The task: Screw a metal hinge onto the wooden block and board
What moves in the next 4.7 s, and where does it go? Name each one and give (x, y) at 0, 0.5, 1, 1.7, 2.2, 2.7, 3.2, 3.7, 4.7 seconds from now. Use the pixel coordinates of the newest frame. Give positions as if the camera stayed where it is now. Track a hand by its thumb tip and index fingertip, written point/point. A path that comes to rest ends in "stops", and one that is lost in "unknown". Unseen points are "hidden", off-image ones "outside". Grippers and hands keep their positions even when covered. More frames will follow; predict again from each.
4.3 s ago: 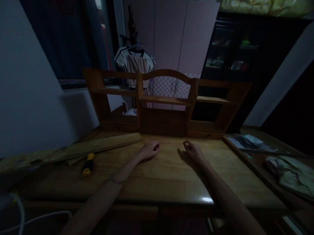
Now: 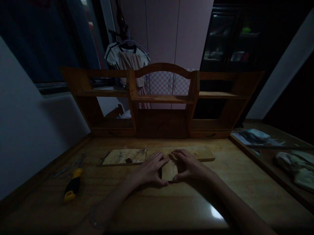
left hand: (166, 186)/(171, 162) (163, 185)/(169, 163) (164, 185)/(170, 164) (164, 184)/(170, 164) (163, 183)/(170, 164) (163, 169)/(168, 162) (163, 181)/(167, 161) (158, 190)/(167, 160) (159, 175)/(163, 159)
right hand: (177, 183)/(171, 154) (176, 187)/(169, 155) (177, 186)/(170, 158) (178, 184)/(171, 157) (176, 185)/(171, 157) (175, 168)/(172, 164) (173, 174)/(168, 167) (174, 169)/(174, 174) (174, 171)/(179, 164)

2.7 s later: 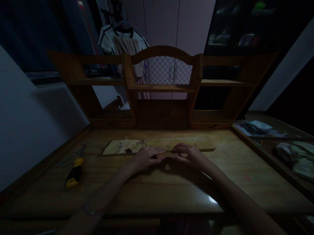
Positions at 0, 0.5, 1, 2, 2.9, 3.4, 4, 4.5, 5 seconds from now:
small square wooden block: (167, 155) (165, 159) (166, 163) (166, 161) stops
left hand: (163, 158)/(167, 151) (162, 169)/(166, 151) (158, 177)/(167, 150) (159, 164)/(163, 149) (158, 165)/(163, 151) (158, 163)/(164, 152) (158, 162)/(163, 151) stops
right hand: (175, 157)/(172, 153) (172, 163)/(168, 157) (173, 159)/(173, 163) (173, 160)/(179, 154) (173, 159)/(177, 154) (173, 159)/(175, 155) (174, 156)/(170, 158) stops

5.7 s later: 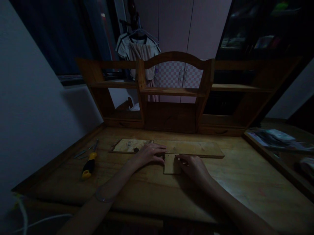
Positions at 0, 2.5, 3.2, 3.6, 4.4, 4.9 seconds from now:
left hand: (164, 164)/(168, 151) (179, 144)/(177, 143) (178, 142)/(178, 141) (179, 145)/(178, 141) (179, 144)/(178, 142) (179, 146)/(180, 142)
right hand: (180, 161)/(175, 158) (177, 149)/(175, 141) (182, 147)/(179, 143) (181, 148)/(177, 143) (181, 149)/(176, 146) (182, 147)/(178, 144)

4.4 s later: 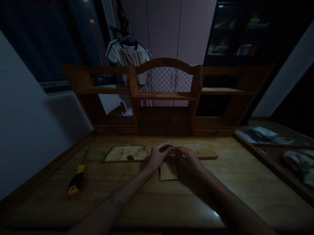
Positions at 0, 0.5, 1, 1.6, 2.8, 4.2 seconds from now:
right hand: (176, 153)/(171, 150) (177, 151)/(173, 148) (177, 151)/(174, 147) (177, 152)/(173, 146) (178, 146)/(178, 149) (178, 153)/(173, 149)

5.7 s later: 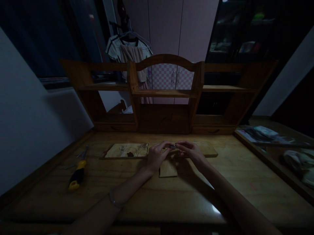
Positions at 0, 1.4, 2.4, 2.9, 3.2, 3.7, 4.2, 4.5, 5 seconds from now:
small metal hinge: (174, 147) (170, 145) (168, 152) (167, 156) (166, 157) (167, 156) (166, 157) (167, 157) (165, 155)
left hand: (172, 149)/(173, 145) (169, 143)/(168, 142) (162, 137)/(164, 142) (166, 150)/(163, 150) (164, 145)/(160, 148) (166, 149)/(161, 150) stops

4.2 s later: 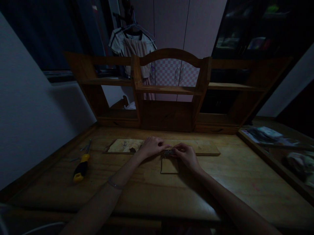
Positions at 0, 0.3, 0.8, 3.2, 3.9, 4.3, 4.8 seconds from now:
yellow and black screwdriver: (82, 166) (82, 166) (82, 166) (82, 166) (81, 161) (170, 102) (195, 112)
small metal screw: hidden hidden hidden hidden (90, 108) (148, 109) (166, 144)
left hand: (168, 145)/(162, 148) (169, 148)/(161, 148) (169, 146)/(162, 148) (89, 146)/(85, 144) (92, 116)/(95, 108) (149, 120)/(149, 109) (166, 147)/(167, 143)
right hand: (173, 148)/(173, 149) (176, 148)/(175, 148) (172, 153)/(168, 150) (161, 162)/(154, 156) (82, 166)/(77, 160) (168, 99)/(171, 99) (192, 103)/(195, 102)

